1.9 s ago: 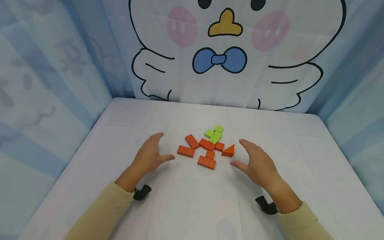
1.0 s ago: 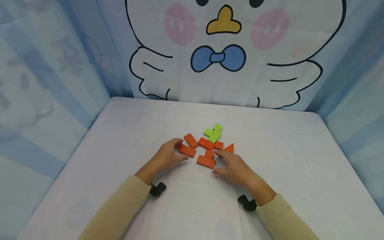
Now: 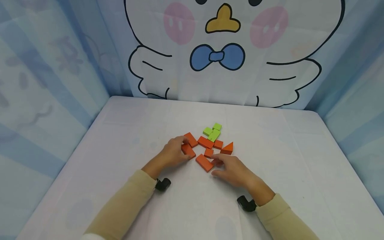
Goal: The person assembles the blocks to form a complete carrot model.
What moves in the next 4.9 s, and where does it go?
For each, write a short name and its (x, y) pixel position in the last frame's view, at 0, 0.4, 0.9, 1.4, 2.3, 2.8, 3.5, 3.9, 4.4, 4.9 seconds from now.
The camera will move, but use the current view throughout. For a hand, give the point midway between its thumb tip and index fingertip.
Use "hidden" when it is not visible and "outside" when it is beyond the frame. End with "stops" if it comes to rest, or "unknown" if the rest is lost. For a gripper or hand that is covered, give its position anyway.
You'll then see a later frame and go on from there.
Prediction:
orange rectangular block: (188, 151) (185, 155) (185, 158) (186, 162) (187, 165) (186, 165) (174, 164) stops
orange rectangular block: (205, 163) (201, 165) (201, 165) (201, 166) (199, 167) (196, 165) (183, 164) stops
left hand: (192, 149) (189, 153) (188, 156) (188, 159) (189, 163) (187, 163) (175, 161) (173, 161) (176, 160) (180, 162)
right hand: (212, 164) (208, 167) (203, 163) (202, 164) (200, 165) (197, 164) (185, 163) (183, 163) (191, 154) (194, 148)

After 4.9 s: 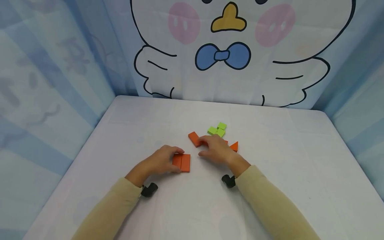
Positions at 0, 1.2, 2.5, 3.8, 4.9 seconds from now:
orange rectangular block: (195, 139) (196, 142) (196, 162) (194, 164) (194, 165)
right hand: (199, 147) (198, 140) (197, 160) (196, 163) (215, 153)

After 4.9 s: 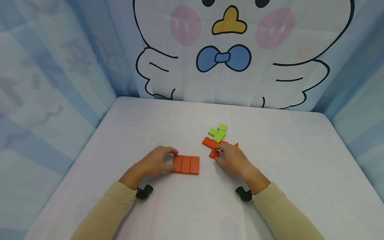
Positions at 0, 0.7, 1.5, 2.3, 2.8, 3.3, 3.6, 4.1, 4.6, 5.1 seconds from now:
small orange square block: (214, 154) (209, 152) (186, 148) (182, 151) (182, 151) (190, 150) (198, 153) (202, 155) stops
right hand: (216, 154) (210, 153) (188, 148) (185, 149) (184, 149) (191, 149) (200, 152) (218, 135) (220, 132) (221, 133)

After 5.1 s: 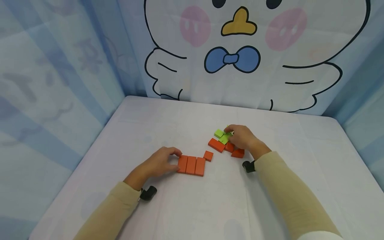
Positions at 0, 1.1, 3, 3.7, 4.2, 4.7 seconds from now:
green rectangular block: (226, 138) (229, 139) (198, 151) (192, 152) stops
right hand: (228, 134) (233, 138) (202, 151) (195, 150) (195, 150) (204, 153)

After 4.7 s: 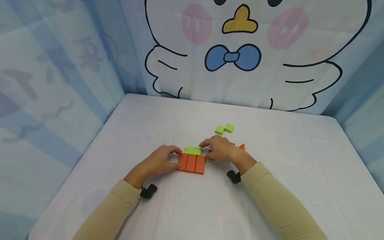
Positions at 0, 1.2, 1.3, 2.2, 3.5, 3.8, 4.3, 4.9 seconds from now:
small green square block: (229, 128) (229, 128) (229, 128) (228, 131) (222, 131) (209, 136) (204, 143) (206, 147)
right hand: (204, 151) (227, 132) (229, 130) (229, 129) (221, 129) (210, 135) (205, 141) (206, 146)

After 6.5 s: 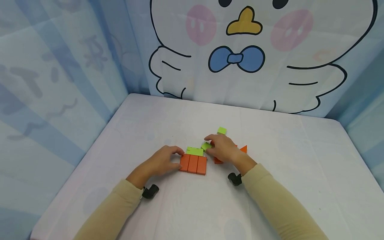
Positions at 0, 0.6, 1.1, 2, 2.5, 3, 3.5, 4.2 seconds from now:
small green square block: (222, 131) (222, 131) (220, 133) (217, 133) (218, 132) (203, 130) (190, 139) (184, 142)
right hand: (207, 144) (223, 131) (222, 132) (220, 130) (220, 129) (205, 129) (191, 136) (186, 140)

